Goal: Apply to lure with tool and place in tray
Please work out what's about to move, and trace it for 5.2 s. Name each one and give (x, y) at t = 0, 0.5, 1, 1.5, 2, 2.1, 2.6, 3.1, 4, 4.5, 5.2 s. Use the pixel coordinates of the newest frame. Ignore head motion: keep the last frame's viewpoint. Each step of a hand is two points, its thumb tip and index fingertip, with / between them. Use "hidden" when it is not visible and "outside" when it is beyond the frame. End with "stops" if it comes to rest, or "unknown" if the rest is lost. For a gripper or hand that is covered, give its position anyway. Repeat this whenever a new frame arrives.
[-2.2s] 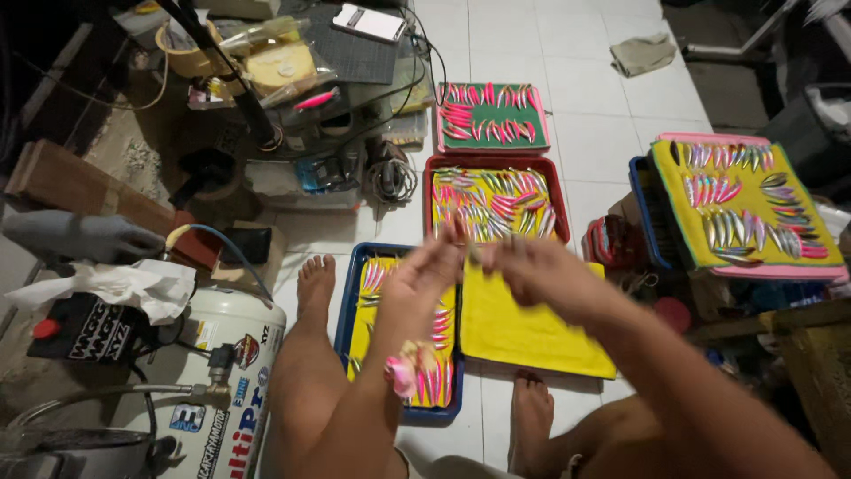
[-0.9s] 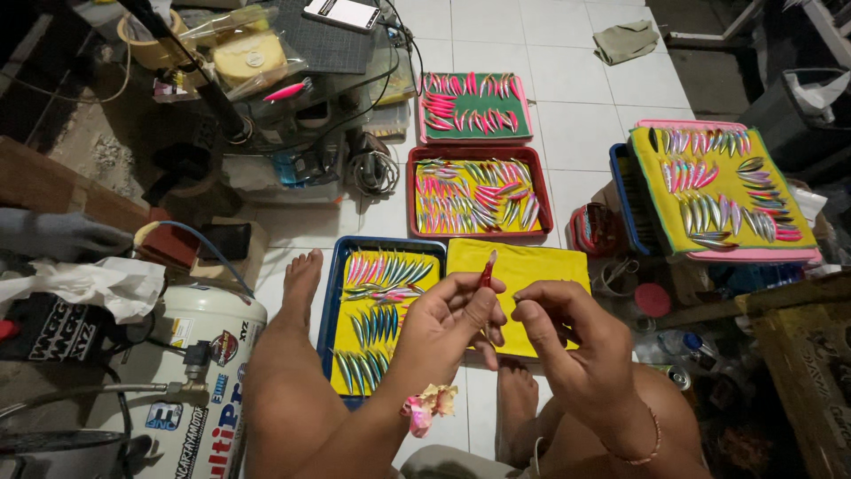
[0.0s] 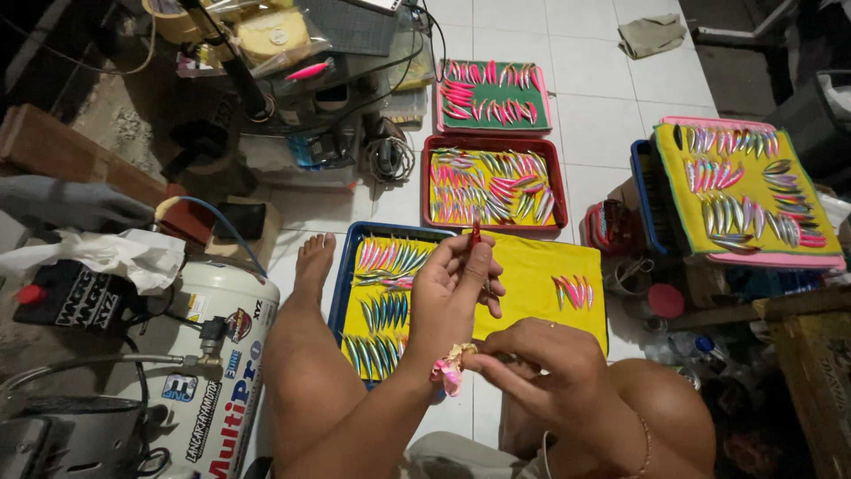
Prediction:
red-headed silver fishing lure: (476, 245) (474, 244) (477, 242) (468, 239) (453, 232) (447, 230) (408, 213) (499, 262) (522, 286) stops
small metal craft knife: (512, 361) (509, 344) (518, 352) (500, 346) (483, 340) (483, 340) hidden hidden (552, 283) (546, 288) (544, 288)
left hand: (486, 248)/(492, 252) (481, 247)/(488, 247) (484, 248)/(492, 250) (476, 244)/(483, 244) (463, 236)/(473, 237) (458, 235)/(468, 235) (416, 217)/(429, 220) (494, 260)/(519, 260) (521, 296)/(522, 295) (521, 298)/(517, 306) (519, 296)/(517, 304)
right hand: (469, 369)/(484, 357) (485, 348)/(480, 337) (485, 346)/(480, 344) (483, 350)/(470, 333) (487, 351)/(480, 343) (486, 349)/(482, 344) (503, 344)/(500, 338) (564, 283)/(554, 267) (554, 294)/(547, 268) (546, 296)/(545, 281) (553, 295)/(542, 277)

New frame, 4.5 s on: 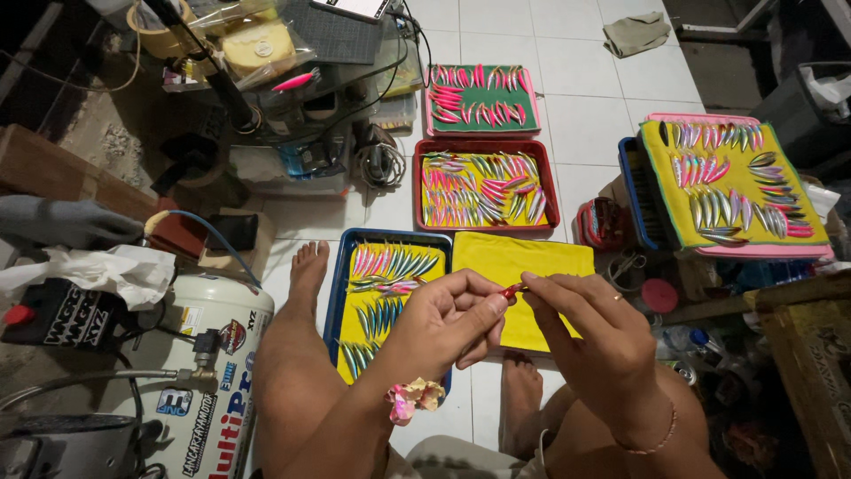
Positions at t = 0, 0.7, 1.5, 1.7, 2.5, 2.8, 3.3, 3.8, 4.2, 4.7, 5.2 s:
red-headed silver fishing lure: (505, 294) (504, 293) (468, 291) (460, 281) (474, 284) (472, 267) (468, 261) (476, 274) (474, 276) (470, 274) (461, 304)
small metal craft knife: (529, 290) (528, 290) (529, 291) (529, 292) (570, 303) (555, 306) (553, 323) (568, 306) (574, 298) (565, 307) (563, 316)
left hand: (505, 301)/(502, 308) (503, 299)/(502, 307) (505, 299)/(498, 277) (499, 287)/(493, 267) (511, 298)/(495, 278) (490, 287)/(488, 239) (485, 287)/(481, 232) (495, 302)/(497, 265) (490, 299)/(497, 271) (487, 281)/(488, 265) (491, 287)/(501, 298)
right hand: (530, 298)/(528, 283) (537, 297)/(525, 279) (535, 296)/(522, 282) (525, 290)/(513, 282) (518, 298)/(520, 308) (515, 304)/(517, 312) (494, 311)/(499, 305) (499, 314)/(502, 319) (510, 306)/(512, 308) (514, 296)/(509, 291) (517, 294)/(517, 293)

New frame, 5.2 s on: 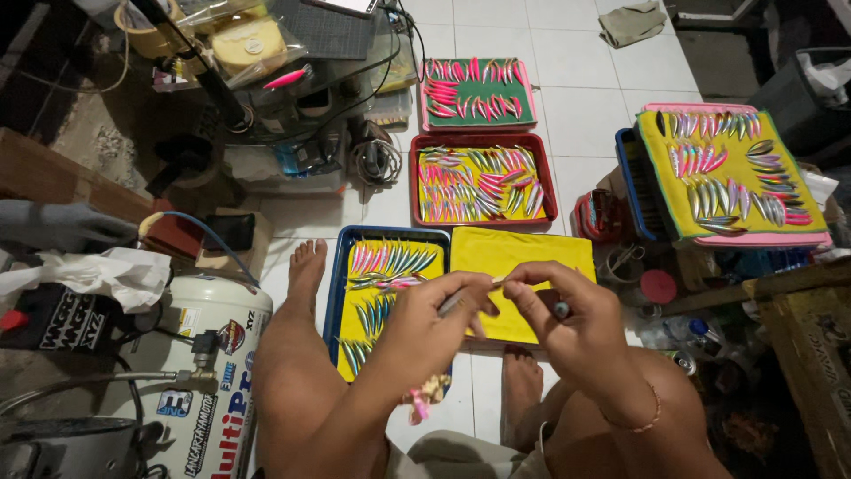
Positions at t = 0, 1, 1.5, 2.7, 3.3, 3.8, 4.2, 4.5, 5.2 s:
red-headed silver fishing lure: (457, 299) (471, 285) (473, 292) (503, 303) (507, 299) (507, 296) (511, 293) (514, 299) (507, 292)
small metal craft knife: (560, 309) (594, 321) (478, 420) (538, 355) (545, 353) (541, 355) (542, 355) (544, 343) (556, 330)
left hand: (487, 282)/(498, 292) (489, 281)/(499, 271) (469, 262)/(477, 253) (436, 251)/(454, 268) (471, 273)/(486, 267) (476, 274)/(493, 272) (452, 260)/(461, 262) (480, 268)/(484, 270) (442, 250)/(443, 259)
right hand: (513, 288)/(513, 287) (542, 280)/(539, 274) (464, 374)/(427, 355) (492, 319)/(493, 293) (499, 313)/(501, 288) (503, 311)/(504, 285) (508, 304)/(510, 282) (500, 314)/(504, 278) (502, 314)/(505, 287)

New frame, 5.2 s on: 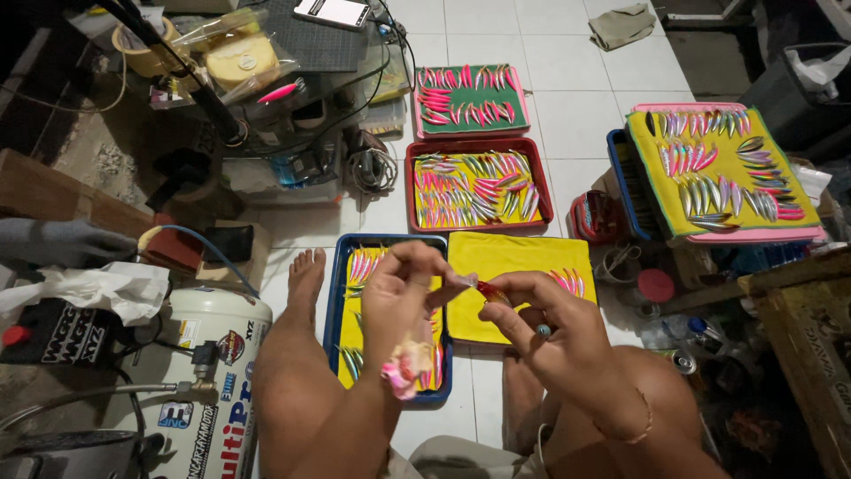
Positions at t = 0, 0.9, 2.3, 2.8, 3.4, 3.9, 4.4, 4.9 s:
red-headed silver fishing lure: (495, 294) (499, 292) (497, 297) (505, 290) (511, 288) (526, 275) (517, 300) (546, 293)
small metal craft knife: (544, 330) (535, 342) (548, 334) (545, 334) (553, 328) (567, 311) (576, 318) hidden
left hand: (429, 255)/(431, 264) (452, 272)/(449, 275) (464, 288)/(462, 293) (478, 285)/(471, 272) (451, 269)/(449, 306) (501, 312)/(486, 266) (486, 299)/(492, 292) (420, 226)/(418, 227)
right hand: (491, 315)/(493, 289) (498, 310)/(505, 290) (496, 318)/(495, 297) (504, 311)/(506, 290) (507, 308)/(511, 287) (520, 293)/(525, 274) (516, 307)/(506, 293) (649, 203)/(650, 202)

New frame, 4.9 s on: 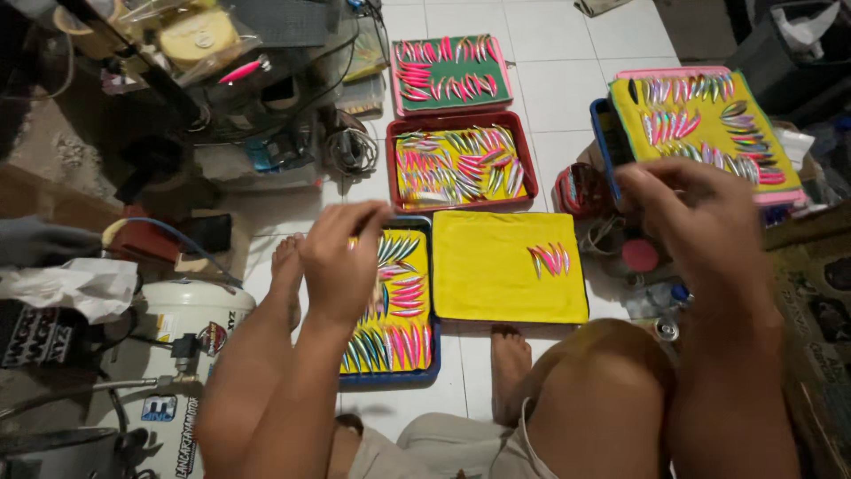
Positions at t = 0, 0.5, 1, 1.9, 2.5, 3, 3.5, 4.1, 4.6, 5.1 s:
red-headed silver fishing lure: (529, 269) (544, 265) (534, 266) (539, 287) hidden hidden hidden hidden hidden hidden
red-headed silver fishing lure: hidden hidden (400, 268) (465, 156) (458, 299) (475, 295) (449, 313) (425, 268) (422, 261) (427, 273)
small metal craft knife: hidden hidden hidden (541, 204) (500, 273) (525, 269) (531, 312) (499, 316) (509, 319) (534, 294)
left hand: (389, 207)/(387, 208) (391, 262)/(388, 260) (394, 270)/(393, 268) (471, 160)/(486, 153) (444, 284)/(475, 277) (465, 305)/(481, 294) (472, 313)/(478, 285) (448, 287)/(461, 275) (439, 275)/(452, 254) (451, 291)/(447, 258)
right hand: (624, 172)/(625, 171) (534, 269)/(539, 265) (532, 274)/(539, 277) (495, 211)/(510, 190) (499, 282)/(501, 271) (502, 286)/(505, 255) (500, 278)/(499, 278) (474, 305)/(477, 303) (460, 305)/(454, 295) (472, 311)/(465, 305)

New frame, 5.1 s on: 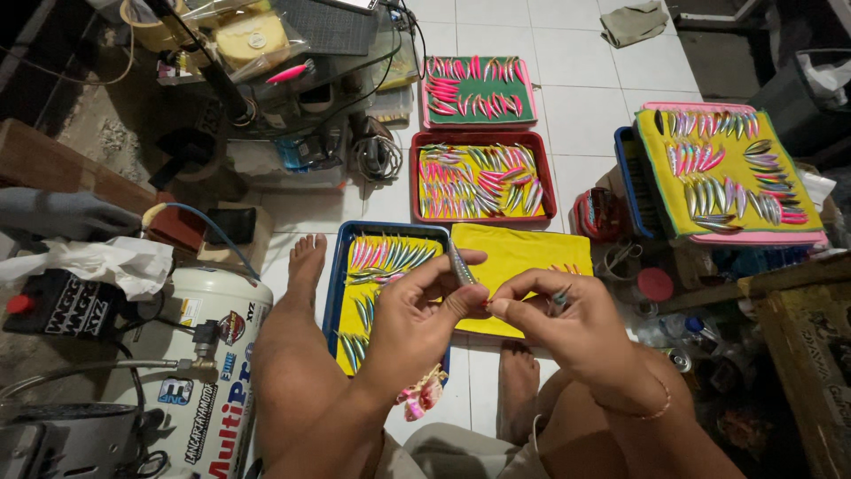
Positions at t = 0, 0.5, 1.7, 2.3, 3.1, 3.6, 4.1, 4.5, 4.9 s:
red-headed silver fishing lure: (461, 269) (464, 273) (436, 265) (433, 268) (440, 269) (442, 272) (460, 276) (458, 274) (479, 295)
small metal craft knife: (560, 298) (568, 285) (515, 282) (494, 283) (496, 284) (494, 282) (514, 292) (529, 299) (548, 307)
left hand: (484, 287)/(481, 256) (473, 284)/(481, 256) (456, 270)/(446, 268) (456, 273)/(452, 270) (465, 277)/(458, 272) (470, 282)/(458, 273) (480, 291)/(473, 271) (478, 288)/(467, 269) (490, 303)/(495, 282)
right hand: (499, 309)/(492, 303) (507, 294)/(503, 297) (512, 302)/(510, 287) (503, 294)/(501, 285) (507, 292)/(501, 277) (505, 290)/(497, 274) (519, 277)/(509, 268) (505, 294)/(510, 262) (512, 296)/(507, 287)

